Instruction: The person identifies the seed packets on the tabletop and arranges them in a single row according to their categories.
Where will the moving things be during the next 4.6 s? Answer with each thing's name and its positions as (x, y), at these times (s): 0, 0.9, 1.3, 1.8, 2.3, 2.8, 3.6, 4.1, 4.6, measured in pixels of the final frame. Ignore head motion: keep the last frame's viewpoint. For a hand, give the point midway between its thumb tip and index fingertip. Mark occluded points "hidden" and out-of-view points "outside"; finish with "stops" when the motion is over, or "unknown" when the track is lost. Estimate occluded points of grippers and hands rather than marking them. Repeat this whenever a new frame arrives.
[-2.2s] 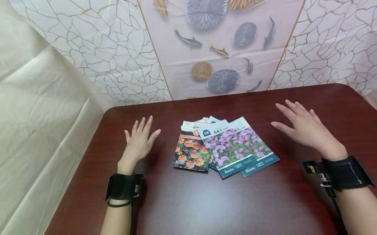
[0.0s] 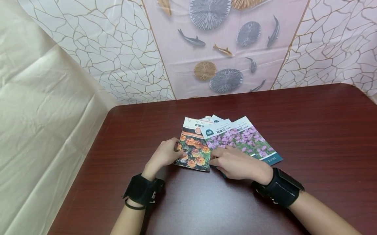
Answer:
orange marigold seed packet: (195, 144) (190, 141) (182, 136) (178, 132) (179, 129) (177, 127) (157, 125) (147, 133) (142, 139)
left hand: (187, 147) (180, 142) (172, 139) (167, 138) (167, 136) (167, 136) (148, 133) (139, 138) (132, 143)
right hand: (217, 167) (217, 165) (215, 161) (207, 151) (200, 151) (201, 147) (200, 145) (191, 156) (181, 166)

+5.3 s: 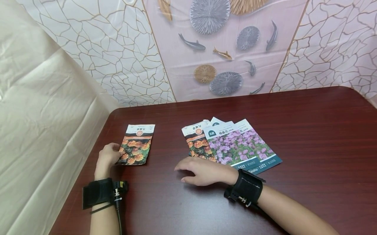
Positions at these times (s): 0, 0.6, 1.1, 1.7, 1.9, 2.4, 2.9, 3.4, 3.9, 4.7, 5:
left hand: (124, 149) (124, 151) (126, 144) (151, 133) (163, 134) (188, 143) (196, 147) (195, 147) (196, 148) (195, 147) (192, 146)
right hand: (182, 175) (185, 172) (190, 164) (203, 147) (207, 143) (216, 143) (221, 152) stops

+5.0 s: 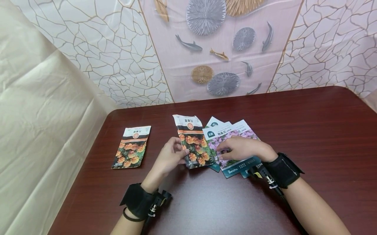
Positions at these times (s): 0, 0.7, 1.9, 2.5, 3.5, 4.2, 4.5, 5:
orange marigold seed packet: (193, 141) (195, 133) (199, 129) (184, 126) (164, 141) (164, 145) stops
left hand: (190, 146) (187, 141) (186, 140) (174, 133) (155, 140) (166, 146) (175, 150) (176, 153)
right hand: (221, 154) (218, 138) (222, 137) (218, 134) (203, 148) (194, 165) (191, 171) (188, 174)

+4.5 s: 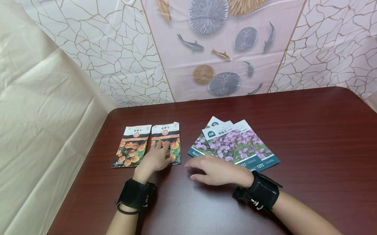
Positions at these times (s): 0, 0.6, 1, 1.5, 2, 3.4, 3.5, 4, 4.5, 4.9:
right hand: (191, 171) (188, 174) (186, 176) (187, 177) (202, 162) (217, 159) (217, 162) (218, 166) stops

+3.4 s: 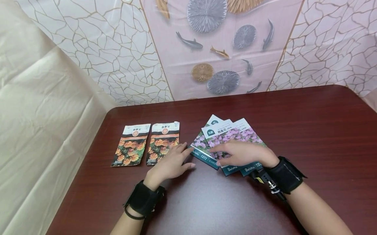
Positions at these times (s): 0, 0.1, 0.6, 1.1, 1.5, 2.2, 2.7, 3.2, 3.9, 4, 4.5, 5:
purple flower seed packet: (212, 142) (212, 142) (212, 142) (212, 141) (212, 140) (208, 139) (202, 134) (204, 122) (207, 119) (207, 119) (203, 117) (200, 124)
purple flower seed packet: (230, 147) (230, 147) (230, 147) (230, 147) (230, 146) (234, 145) (239, 144) (245, 142) stops
purple flower seed packet: (251, 146) (251, 146) (251, 146) (251, 146) (251, 146) (252, 145) (253, 145) (258, 145) stops
left hand: (198, 156) (198, 155) (196, 149) (196, 146) (197, 142) (194, 142) (188, 138) (187, 133) (190, 134) (191, 134) (191, 137) (189, 143)
right hand: (216, 158) (216, 160) (218, 165) (218, 165) (217, 165) (220, 159) (224, 156) (228, 152) (224, 142) stops

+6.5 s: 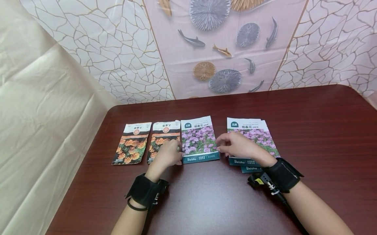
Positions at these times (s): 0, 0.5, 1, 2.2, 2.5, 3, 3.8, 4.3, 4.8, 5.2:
purple flower seed packet: (249, 142) (249, 142) (249, 142) (249, 142) (249, 142) (259, 141) (283, 139) stops
purple flower seed packet: (261, 146) (261, 146) (261, 146) (261, 146) (261, 145) (271, 145) (295, 144) stops
left hand: (187, 150) (200, 150) (204, 157) (215, 156) (223, 156) (230, 158) (250, 158) (255, 154) (262, 152) (263, 149)
right hand: (220, 146) (216, 153) (215, 160) (236, 149) (238, 151) (250, 153) (275, 144) (295, 134) (297, 144) (297, 145)

